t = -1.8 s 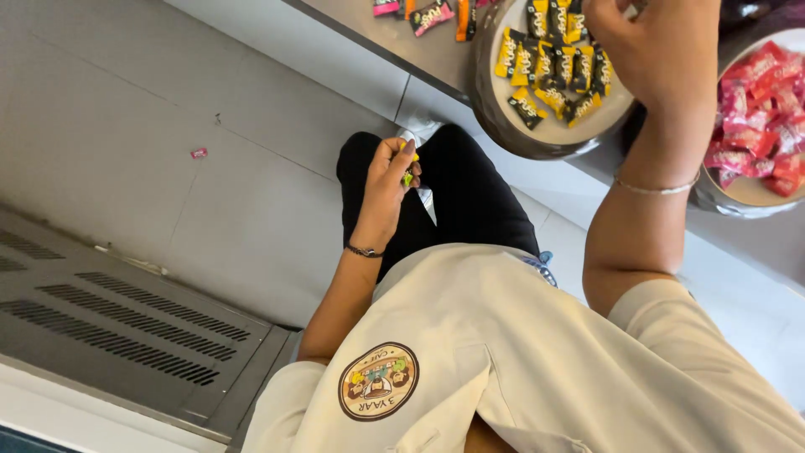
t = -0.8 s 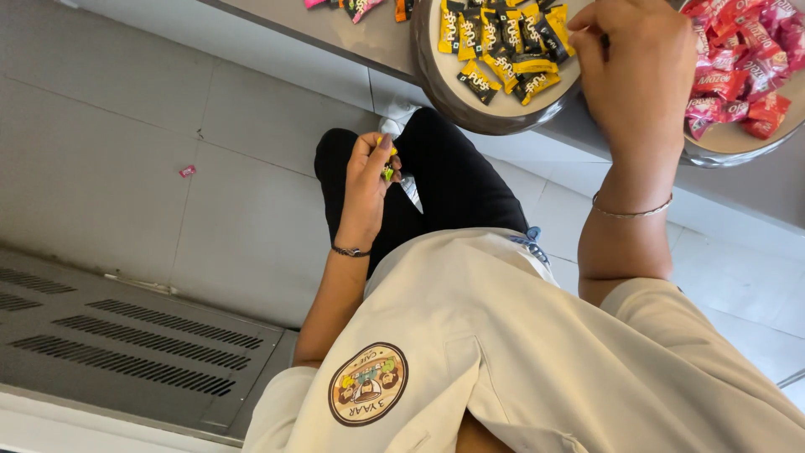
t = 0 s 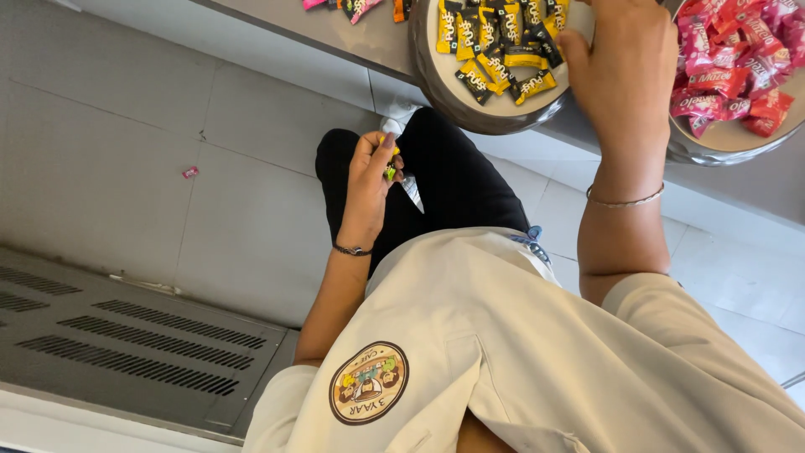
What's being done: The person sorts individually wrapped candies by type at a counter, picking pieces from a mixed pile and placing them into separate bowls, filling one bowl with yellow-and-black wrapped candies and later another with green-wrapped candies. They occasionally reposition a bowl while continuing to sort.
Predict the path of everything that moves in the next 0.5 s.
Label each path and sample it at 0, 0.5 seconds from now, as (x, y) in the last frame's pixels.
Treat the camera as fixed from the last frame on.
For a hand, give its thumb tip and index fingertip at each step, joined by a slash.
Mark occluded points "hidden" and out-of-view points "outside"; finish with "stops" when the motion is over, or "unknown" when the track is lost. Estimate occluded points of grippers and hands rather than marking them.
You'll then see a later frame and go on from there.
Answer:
right hand: (571, 38)/(578, 12) (563, 57)/(568, 43)

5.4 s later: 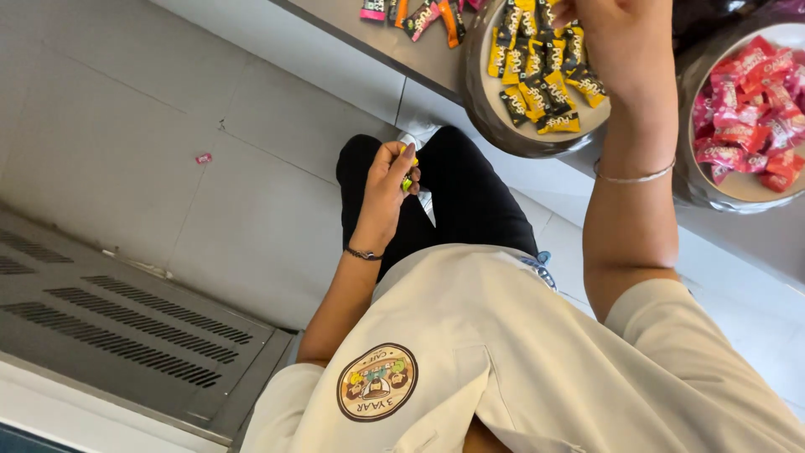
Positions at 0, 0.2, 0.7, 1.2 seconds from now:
bunch of yellow and green candies: (409, 172) (413, 171) (419, 173) (425, 148)
yellow-and-black wrapped candy: (548, 15) (554, 40) (570, 78) (581, 89)
left hand: (410, 150)/(411, 157) (414, 148)/(415, 155) (421, 151)/(422, 158) (397, 135)/(428, 125)
right hand: outside (578, 38)/(569, 36) (588, 78)/(594, 71) (610, 94)/(603, 85)

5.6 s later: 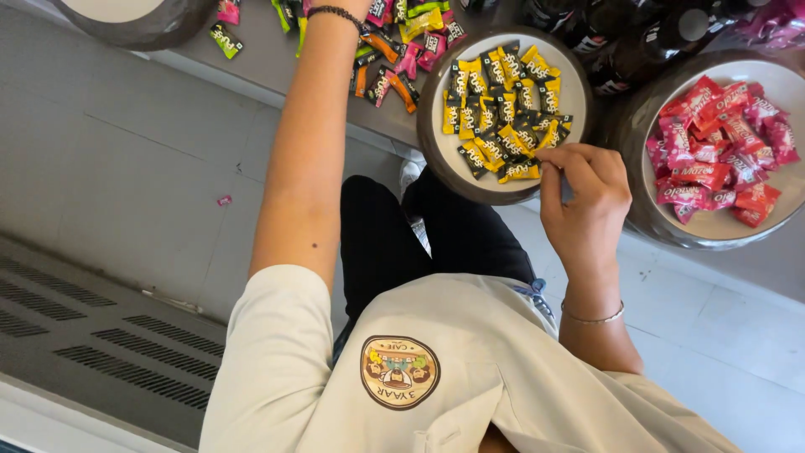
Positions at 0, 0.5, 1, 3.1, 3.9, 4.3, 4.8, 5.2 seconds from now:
yellow-and-black wrapped candy: hidden hidden hidden hidden (423, 219) (427, 236) (448, 225) hidden
yellow-and-black wrapped candy: hidden hidden hidden hidden (469, 229) (451, 186) hidden hidden
right hand: (548, 164)/(543, 157) (548, 166)/(544, 158) (526, 169)/(525, 157) (514, 153)/(516, 143) (462, 238)/(464, 216) (456, 177)/(454, 172) (454, 225)/(453, 211) (495, 174)/(506, 152)

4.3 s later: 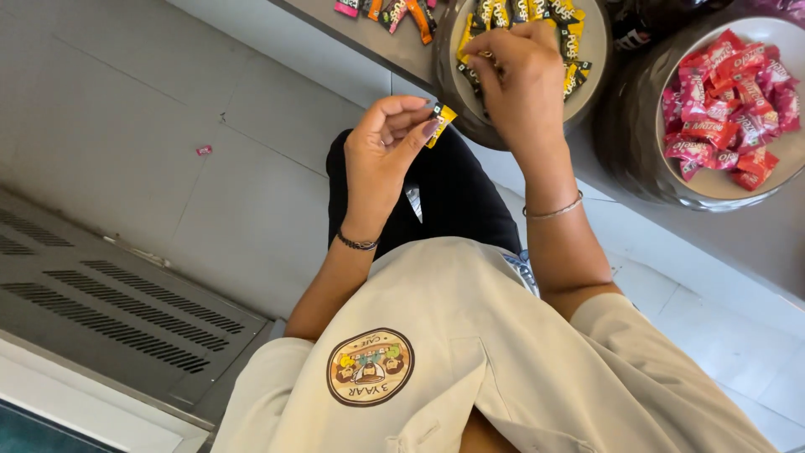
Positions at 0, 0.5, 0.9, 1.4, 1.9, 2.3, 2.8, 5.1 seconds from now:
yellow-and-black wrapped candy: (439, 123) (462, 110) hidden hidden hidden hidden hidden hidden
yellow-and-black wrapped candy: hidden hidden hidden hidden (430, 1) (492, 70) hidden hidden
left hand: (432, 124)/(423, 103) (448, 131)/(441, 114) (410, 72)/(413, 57) outside (423, 24)/outside (486, 92)/(468, 77) unknown
right hand: (476, 55)/(476, 48) (470, 107)/(472, 88) (517, 57)/(535, 22) (553, 34)/(552, 21) (468, 46)/(473, 19) (494, 78)/(511, 60) (558, 63)/(578, 23) (583, 55)/(578, 45)

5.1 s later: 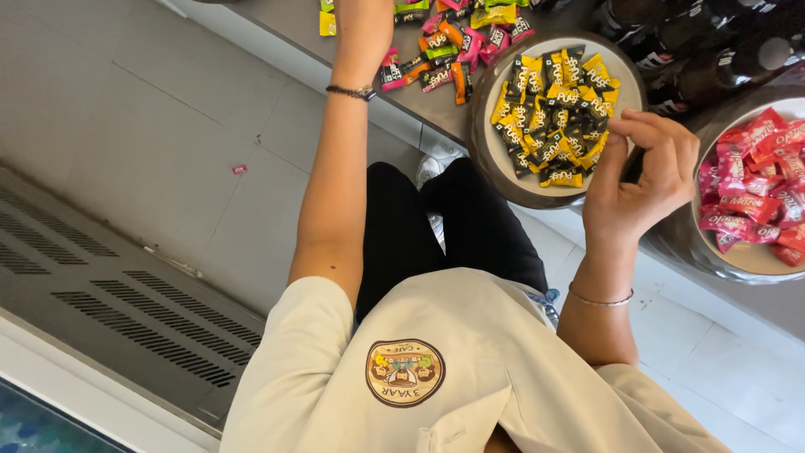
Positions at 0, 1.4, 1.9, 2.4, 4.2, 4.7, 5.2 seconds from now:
right hand: (619, 139)/(615, 131) (570, 140)/(598, 104) (570, 138)/(593, 110) (594, 138)/(616, 115) (584, 110)/(579, 108) unknown

